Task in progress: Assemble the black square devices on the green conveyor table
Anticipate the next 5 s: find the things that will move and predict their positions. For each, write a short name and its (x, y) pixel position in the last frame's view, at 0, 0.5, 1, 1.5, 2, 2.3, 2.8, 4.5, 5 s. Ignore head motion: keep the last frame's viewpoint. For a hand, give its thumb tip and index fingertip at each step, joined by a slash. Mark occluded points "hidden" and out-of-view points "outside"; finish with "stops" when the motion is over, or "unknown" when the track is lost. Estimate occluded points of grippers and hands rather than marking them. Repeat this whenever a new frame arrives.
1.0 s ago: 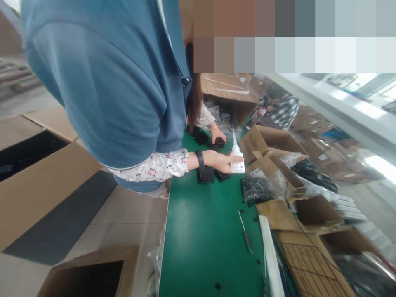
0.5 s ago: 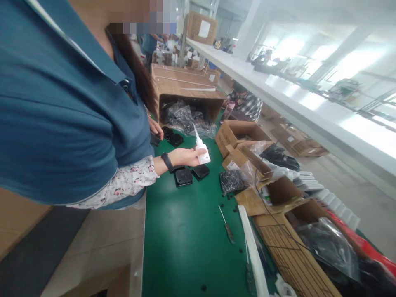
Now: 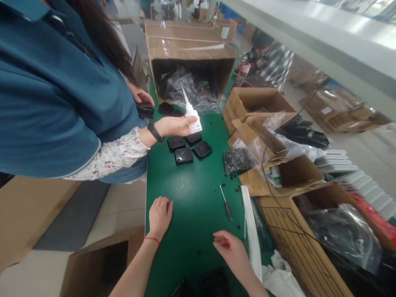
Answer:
clear plastic bag of small black parts: (236, 161) (236, 161) (236, 161) (236, 161) (241, 148) (241, 156) (238, 159) (249, 153) (237, 153)
small black rubber pads: hidden hidden (229, 181) (235, 181) (257, 176) (269, 167) (275, 165) hidden hidden
left hand: (171, 201)/(170, 208) (177, 199)/(172, 204) (179, 198)/(172, 201) (189, 188)/(187, 189) (260, 145)/(256, 143) (245, 147)/(247, 147) (243, 150)/(239, 152) (175, 51)/(178, 56) (239, 148)/(237, 148)

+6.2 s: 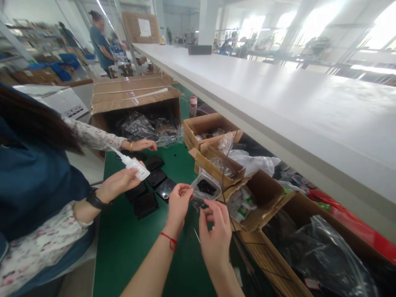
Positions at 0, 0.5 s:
left hand: (195, 188)/(191, 188) (209, 213)/(214, 211)
right hand: (204, 213)/(201, 204) (216, 256)/(211, 245)

